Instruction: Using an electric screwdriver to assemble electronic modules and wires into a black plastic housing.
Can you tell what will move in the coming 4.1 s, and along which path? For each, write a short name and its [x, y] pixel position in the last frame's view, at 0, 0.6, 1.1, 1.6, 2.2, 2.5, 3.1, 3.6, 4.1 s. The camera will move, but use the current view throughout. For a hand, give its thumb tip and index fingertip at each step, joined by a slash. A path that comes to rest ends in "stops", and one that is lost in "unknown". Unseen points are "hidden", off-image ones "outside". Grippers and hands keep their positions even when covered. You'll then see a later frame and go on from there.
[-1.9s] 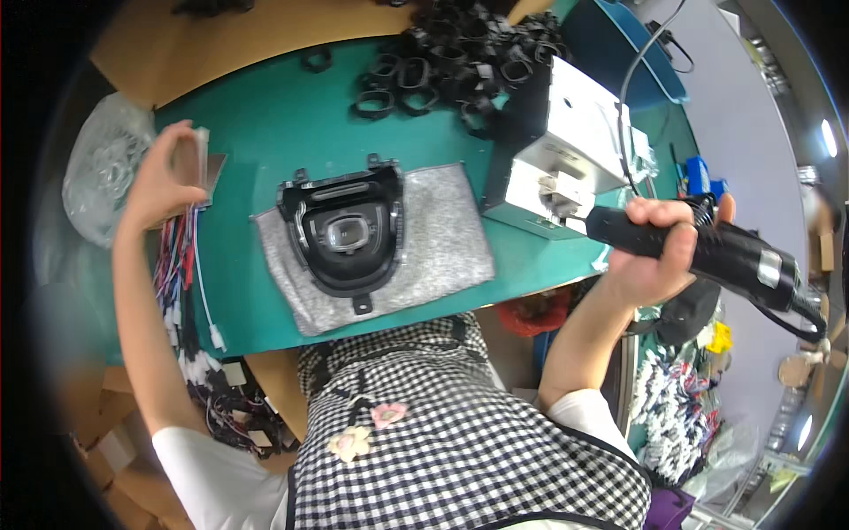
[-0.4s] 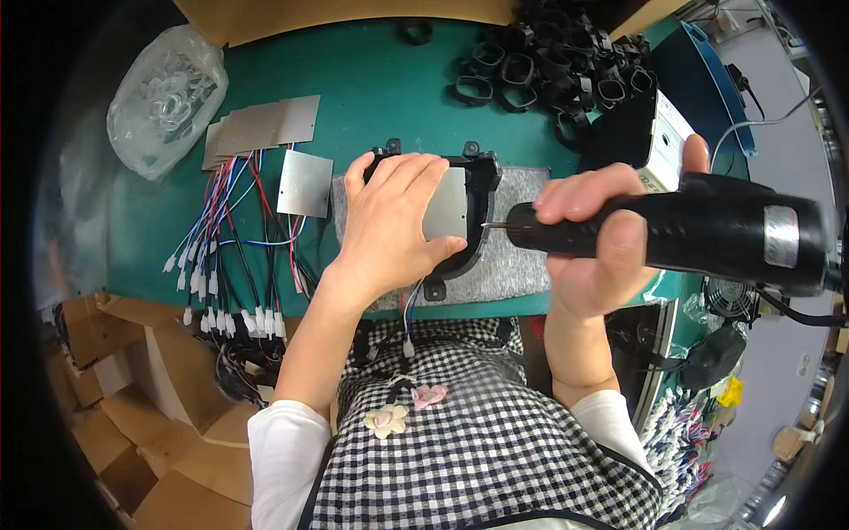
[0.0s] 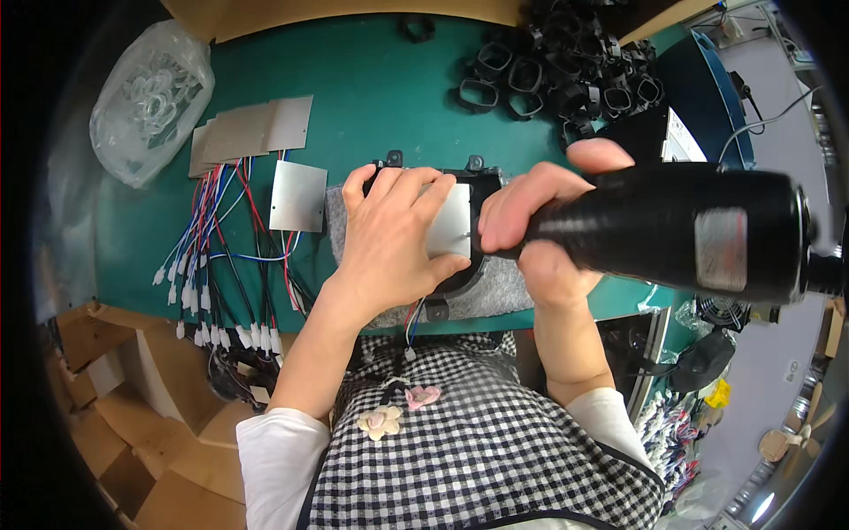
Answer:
black electric screwdriver: [657, 232] [602, 182] [736, 281] [661, 289] [549, 312] [559, 312] [607, 225] [707, 310] [699, 332]
black plastic housing: [431, 232] [411, 219] [457, 226] [491, 234] [494, 237] [491, 239] [487, 229] [485, 235] [79, 244]
metal plate module with wires: [443, 220] [426, 217] [475, 221] [484, 227] [477, 227] [478, 225] [478, 222] [487, 222] hidden
left hand: [453, 257]/[450, 182] [439, 247]/[442, 178] [479, 264]/[475, 183] [478, 267]/[465, 183] [472, 266]/[462, 181] [475, 263]/[462, 179] [481, 252]/[462, 174] [448, 217]/[420, 161] [110, 241]/[115, 204]
right hand: [524, 262]/[584, 116] [485, 246]/[515, 181] [716, 252]/[755, 235] [625, 292]/[705, 171] [471, 352]/[474, 227] [473, 348]/[480, 239] [471, 240]/[548, 115] [702, 300]/[710, 252] [706, 328]/[738, 278]

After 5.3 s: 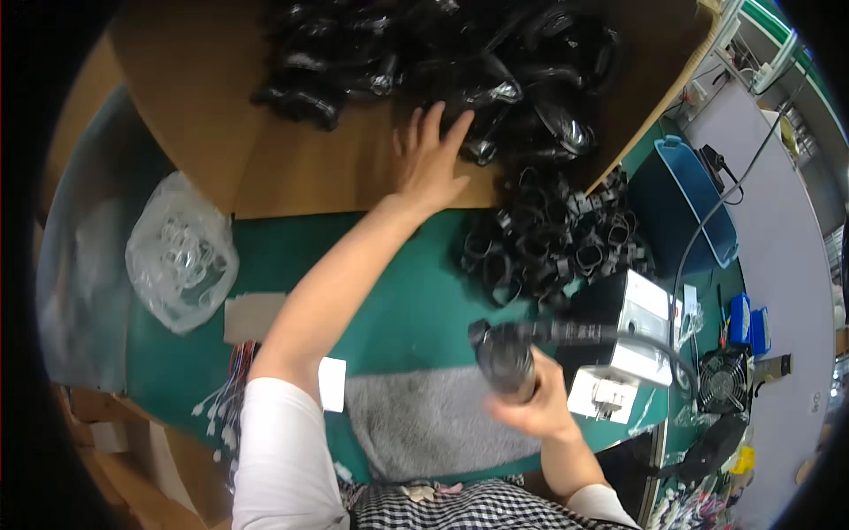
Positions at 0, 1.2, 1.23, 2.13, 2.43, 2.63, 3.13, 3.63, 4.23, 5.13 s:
black electric screwdriver: [507, 360] [564, 375] [560, 378] [546, 391] [519, 389] [528, 403] [534, 409] [517, 399] [542, 400] [434, 399]
black plastic housing: hidden [378, 210] [384, 224] [409, 394] [410, 382] [433, 387] [422, 411] [422, 411] [429, 405] [419, 415]
clear plastic lens: hidden hidden hidden hidden hidden hidden hidden [404, 402] [428, 403] [426, 410]
black plastic ring: hidden [518, 376] [517, 378] [521, 409] hidden hidden hidden hidden [524, 422] [454, 417]
left hand: [459, 173]/[466, 114] [347, 166]/[339, 186] [336, 165]/[332, 191] [386, 430]/[410, 425] [420, 438]/[419, 428] [433, 454]/[432, 442] [190, 261]/[188, 258] [400, 394]/[392, 388] [417, 394]/[408, 392] [430, 436]/[395, 392]
right hand: [485, 407]/[490, 356] [512, 418]/[524, 373] [511, 421]/[523, 376] [528, 429]/[547, 405] [520, 421]/[536, 396] [530, 429]/[546, 406] [531, 438]/[547, 416] [516, 430]/[538, 405] [523, 436]/[541, 408] [452, 433]/[454, 388]

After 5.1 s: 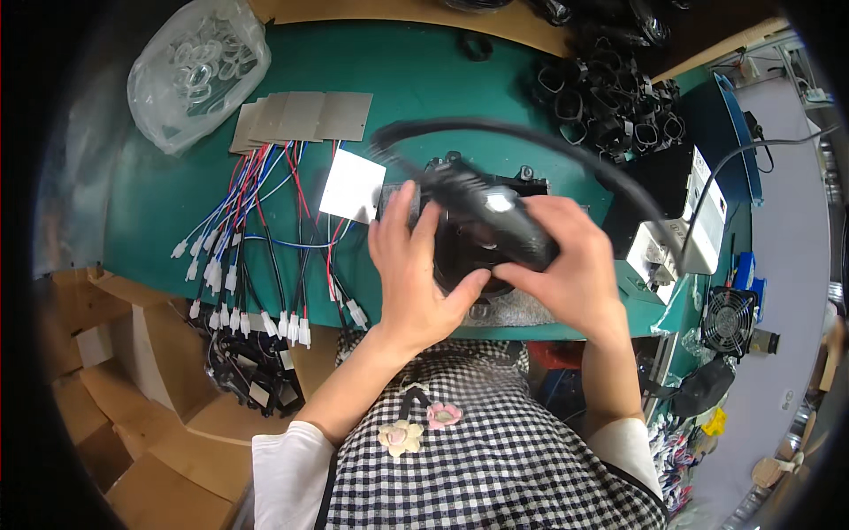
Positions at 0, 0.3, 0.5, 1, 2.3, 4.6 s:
black electric screwdriver: [497, 219] [538, 243] [546, 236] [688, 287] [719, 288] [576, 152]
metal plate module with wires: [353, 187] [353, 187] [353, 187] [353, 187] [492, 220] [473, 225]
black plastic ring: [508, 251] [482, 239] [478, 240] [491, 234] hidden hidden
left hand: [475, 274]/[449, 207] [487, 263]/[475, 216] [481, 262]/[464, 221] [332, 226]/[336, 137] [479, 256]/[493, 181] [468, 264]/[449, 187]
right hand: [509, 267]/[525, 207] [521, 295]/[543, 233] [519, 288]/[533, 240] [633, 307]/[665, 249] [712, 284]/[738, 218] [482, 168]/[536, 76]

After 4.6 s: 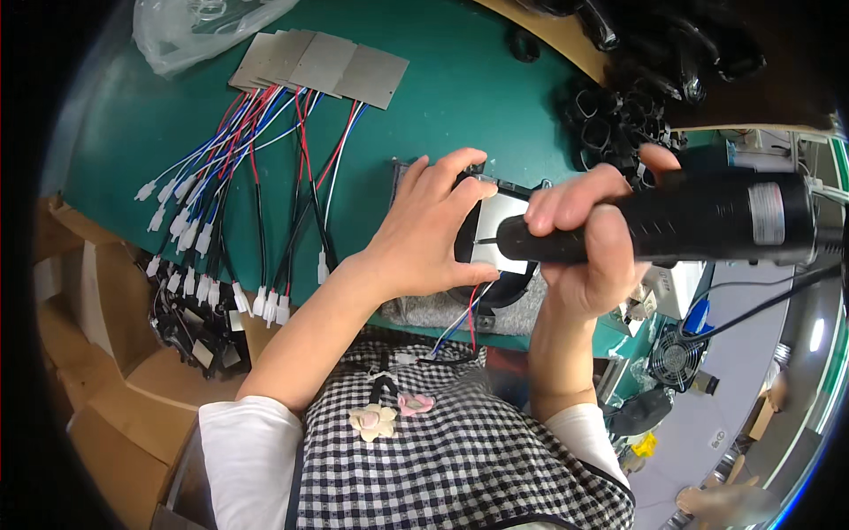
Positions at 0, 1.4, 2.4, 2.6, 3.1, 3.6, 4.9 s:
black electric screwdriver: [663, 223] [585, 141] [556, 245] [545, 232] [583, 271] [564, 284] [521, 253]
black plastic housing: [499, 244] [159, 313] hidden hidden hidden hidden hidden
black plastic housing: hidden outside [478, 227] [459, 232] [493, 239] [501, 276] [479, 258]
black plastic ring: hidden hidden [520, 257] [513, 250] [554, 279] hidden hidden
left hand: [482, 268]/[488, 189] [127, 317]/[130, 306] [478, 295]/[483, 289] [440, 298]/[444, 300] [466, 326]/[484, 309] [257, 1]/outside [467, 285]/[475, 230]
right hand: [591, 210]/[639, 135] [569, 181]/[579, 171] [542, 287]/[565, 250] [538, 273]/[562, 239] [561, 304]/[578, 288] [545, 318]/[563, 299] [523, 304]/[544, 265]

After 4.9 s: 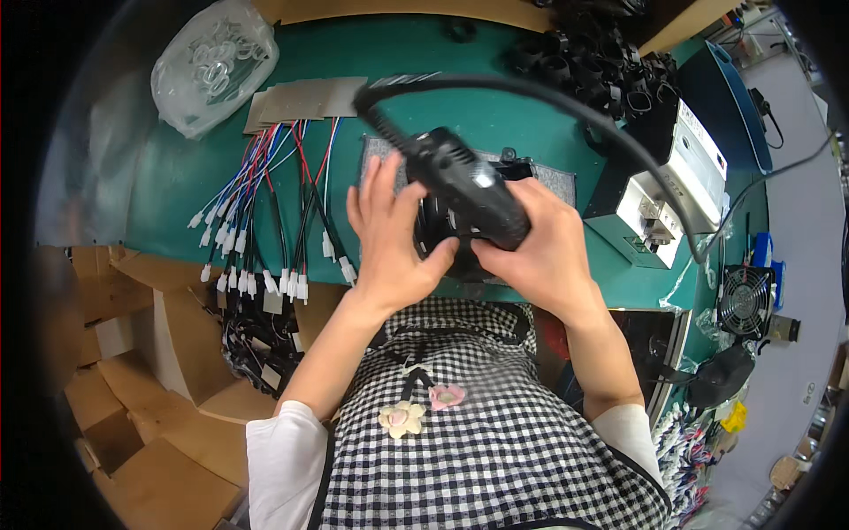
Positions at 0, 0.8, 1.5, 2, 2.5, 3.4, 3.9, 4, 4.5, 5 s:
black electric screwdriver: [471, 192] [547, 223] [753, 307] [747, 285] [713, 259] [662, 175] [753, 252] [770, 281] [740, 252] [672, 220]
metal plate module with wires: [342, 97] [342, 97] [329, 106] [320, 194] [481, 208] [482, 214] [489, 217] [484, 216] [479, 209] [483, 215]
clear plastic lens: hidden [471, 230] [454, 221] [454, 221] hidden hidden hidden hidden hidden hidden
black plastic ring: hidden [472, 232] [454, 223] [454, 223] hidden hidden hidden hidden hidden hidden
left hand: [448, 244]/[431, 188] [476, 252]/[470, 207] [332, 127]/[329, 83] [343, 236]/[327, 127] [480, 245]/[484, 174] [483, 254]/[484, 179] [489, 254]/[488, 183] [485, 253]/[484, 183] [481, 246]/[476, 177] [485, 253]/[485, 178]
right hand: [490, 242]/[501, 198] [511, 267]/[523, 236] [749, 295]/[777, 255] [710, 282]/[763, 209] [702, 246]/[731, 190] [558, 196]/[616, 113] [768, 260]/[783, 205] [778, 271]/[797, 240] [734, 239]/[749, 201] [636, 216]/[670, 141]

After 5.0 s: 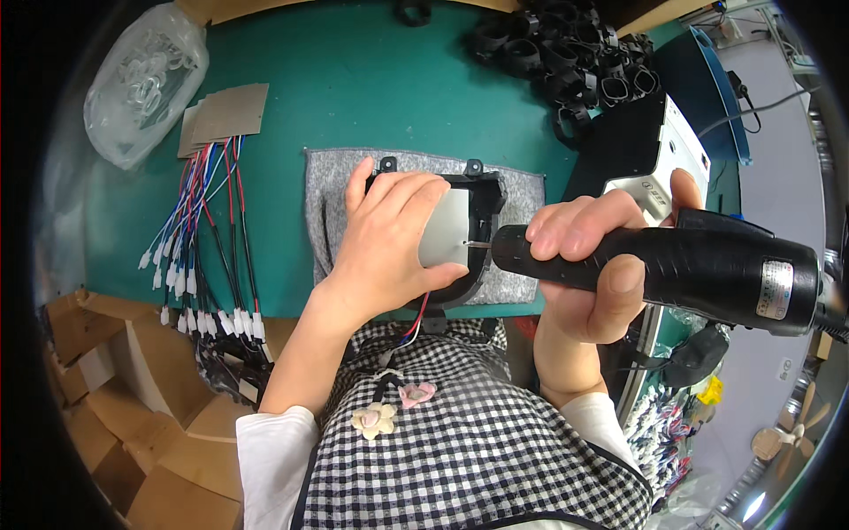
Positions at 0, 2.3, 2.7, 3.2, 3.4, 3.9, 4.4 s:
black electric screwdriver: [663, 268] [440, 273] [634, 246] [671, 248] [619, 189] [654, 227] [485, 49]
black plastic housing: [435, 238] [449, 236] [428, 223] [186, 274] [180, 333] [234, 130] [216, 373]
metal plate module with wires: [443, 229] [427, 225] [423, 218] [167, 285] [165, 344] [218, 130] hidden
left hand: [447, 267]/[443, 188] [433, 259]/[413, 176] [384, 203]/[350, 156] [155, 318]/[137, 296] [160, 371]/[142, 357] [162, 142]/[149, 103] [200, 378]/[195, 376]
right hand: [628, 287]/[664, 158] [405, 347]/[369, 173] [593, 225]/[650, 154] [686, 246]/[706, 168] [597, 165]/[619, 118] [620, 203]/[655, 155] [492, 97]/[508, 76]

